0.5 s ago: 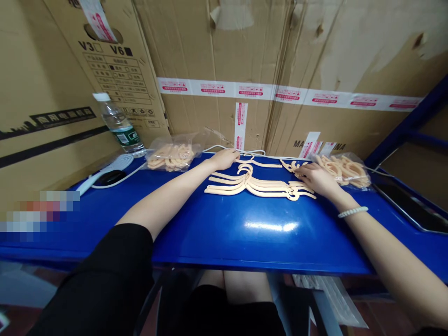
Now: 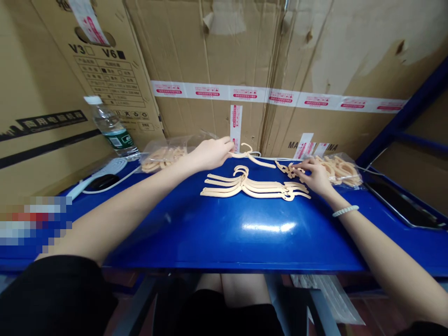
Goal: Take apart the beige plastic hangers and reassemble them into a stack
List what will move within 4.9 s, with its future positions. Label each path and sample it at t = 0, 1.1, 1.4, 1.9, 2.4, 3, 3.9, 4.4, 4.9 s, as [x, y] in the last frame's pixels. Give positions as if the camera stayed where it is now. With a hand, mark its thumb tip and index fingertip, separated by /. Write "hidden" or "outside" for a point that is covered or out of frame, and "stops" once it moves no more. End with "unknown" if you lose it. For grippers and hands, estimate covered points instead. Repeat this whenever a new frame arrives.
beige plastic hanger: [249, 156] [239, 172] [236, 166] [236, 164] [235, 165] [236, 164] [235, 169] [235, 167] [231, 163]
beige hanger end piece: hidden [292, 175] [297, 169] [295, 169] [293, 171] [295, 165] [290, 169] [292, 169] [303, 164]
left hand: [230, 154]/[229, 153] [222, 186]/[228, 182] [220, 182]/[225, 178] [219, 181]/[225, 177] [219, 181]/[224, 177] [219, 181]/[224, 177] [221, 182]/[227, 179] [222, 184]/[228, 181] [221, 180]/[222, 181]
right hand: [294, 167]/[291, 167] [288, 172]/[285, 174] [288, 166]/[292, 169] [288, 168]/[291, 167] [286, 170]/[291, 169] [285, 165]/[290, 165] [277, 175]/[281, 179] [276, 174]/[282, 178] [298, 158]/[299, 158]

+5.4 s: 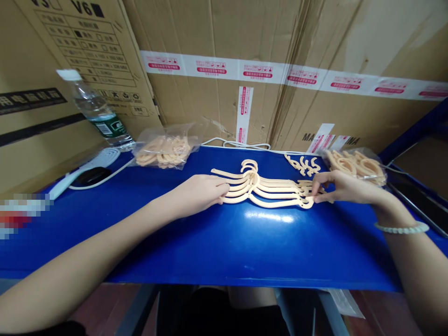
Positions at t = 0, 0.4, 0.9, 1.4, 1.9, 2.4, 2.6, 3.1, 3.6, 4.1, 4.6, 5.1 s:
beige plastic hanger: [251, 193] [252, 190] [253, 178] stops
left hand: [224, 196]/[219, 200] [225, 192]/[221, 195] [232, 197]/[228, 195] [230, 194]/[228, 191] [237, 201]/[239, 182] [237, 187]/[238, 170] [236, 181]/[239, 166] [236, 207]/[246, 201] [233, 206]/[244, 206] stops
right hand: [313, 201]/[315, 196] [310, 191]/[311, 189] [293, 161]/[309, 170] [297, 167]/[296, 168] [306, 158]/[300, 154] [277, 187]/[276, 169] [276, 183]/[276, 167] [279, 184]/[274, 181] [305, 167]/[299, 162] [299, 174]/[294, 170] [296, 173]/[294, 167] [301, 167]/[299, 157]

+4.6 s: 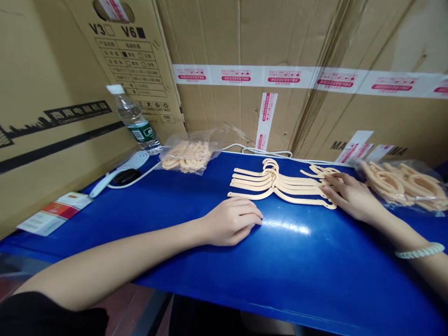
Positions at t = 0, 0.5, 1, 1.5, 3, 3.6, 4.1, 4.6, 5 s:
beige plastic hanger: [274, 190] [274, 190] [274, 190] [274, 191] [292, 187] [289, 189] [289, 193] [297, 172] [284, 189]
beige hanger end piece: [332, 205] [332, 205] [332, 205] [347, 201] hidden hidden hidden hidden hidden
beige hanger end piece: hidden [338, 172] [262, 201] [236, 176] [226, 172] [226, 174] [223, 176] [219, 179] [219, 206]
left hand: [254, 222]/[262, 226] [254, 222]/[265, 225] [266, 219]/[269, 209] [247, 185]/[240, 192] [241, 182]/[234, 184] [241, 186]/[232, 187] [235, 188]/[229, 187] [241, 185]/[233, 185] [264, 253]/[272, 242]
right hand: [323, 187]/[320, 179] [331, 181]/[327, 169] [285, 236]/[268, 220] [302, 209]/[291, 200] [316, 194]/[314, 191] [315, 197]/[313, 195] [312, 204]/[309, 201] [319, 197]/[315, 190] [311, 207]/[308, 209]

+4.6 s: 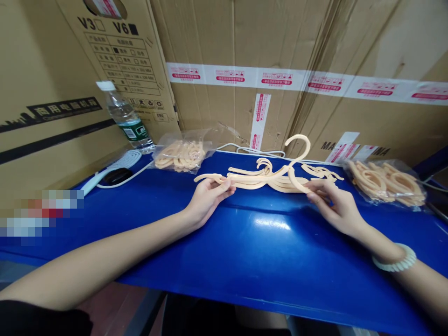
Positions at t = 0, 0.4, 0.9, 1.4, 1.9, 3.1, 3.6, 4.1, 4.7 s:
beige plastic hanger: [288, 170] [276, 187] [273, 195] [271, 187] [269, 198] [272, 193] stops
beige hanger end piece: hidden hidden hidden [350, 221] [344, 211] [335, 214] stops
beige hanger end piece: [213, 177] [213, 203] [207, 208] [210, 191] [207, 198] [212, 195] stops
left hand: [235, 183]/[227, 183] [256, 248]/[265, 238] [257, 252]/[262, 226] [254, 237]/[258, 210] [257, 247]/[259, 218] [252, 242]/[269, 235] stops
right hand: [309, 194]/[305, 188] [301, 204]/[298, 205] [290, 215]/[280, 195] [285, 205]/[277, 192] [293, 213]/[286, 213] [351, 186]/[338, 180] [350, 188]/[338, 183] [343, 182]/[338, 184] [339, 180]/[337, 177]

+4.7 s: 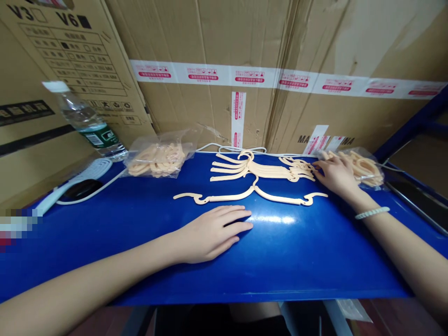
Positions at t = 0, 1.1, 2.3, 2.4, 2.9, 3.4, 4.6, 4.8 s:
beige plastic hanger: [250, 171] [250, 171] [252, 170] [253, 168] [276, 169] [275, 172] [264, 185] [264, 180]
beige hanger end piece: [315, 168] [253, 190] [192, 182] [189, 183] [191, 176] stops
left hand: [237, 238]/[252, 228] [242, 243]/[261, 217] [222, 190]/[218, 183] [221, 188]/[218, 183] [214, 176]/[208, 180] [218, 181]/[213, 184] [219, 186]/[209, 189] [219, 186]/[206, 189]
right hand: [315, 169]/[314, 166] [272, 191]/[275, 190] [284, 181]/[286, 182] [286, 181]/[289, 181] [296, 181]/[295, 177] [296, 183]/[294, 178] [293, 187]/[291, 183] [293, 188]/[291, 185]

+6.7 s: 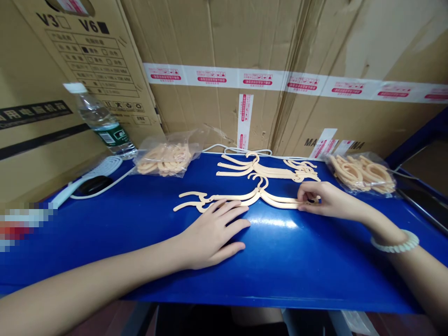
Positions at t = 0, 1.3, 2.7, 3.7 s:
beige hanger end piece: [197, 195] [206, 188] stops
left hand: [244, 247]/[252, 227] [240, 233]/[244, 209] [240, 237]/[252, 229] [240, 236]/[252, 229]
right hand: [297, 206]/[303, 205] [302, 204]/[304, 201] [326, 175]/[317, 165] [321, 184]/[303, 173]

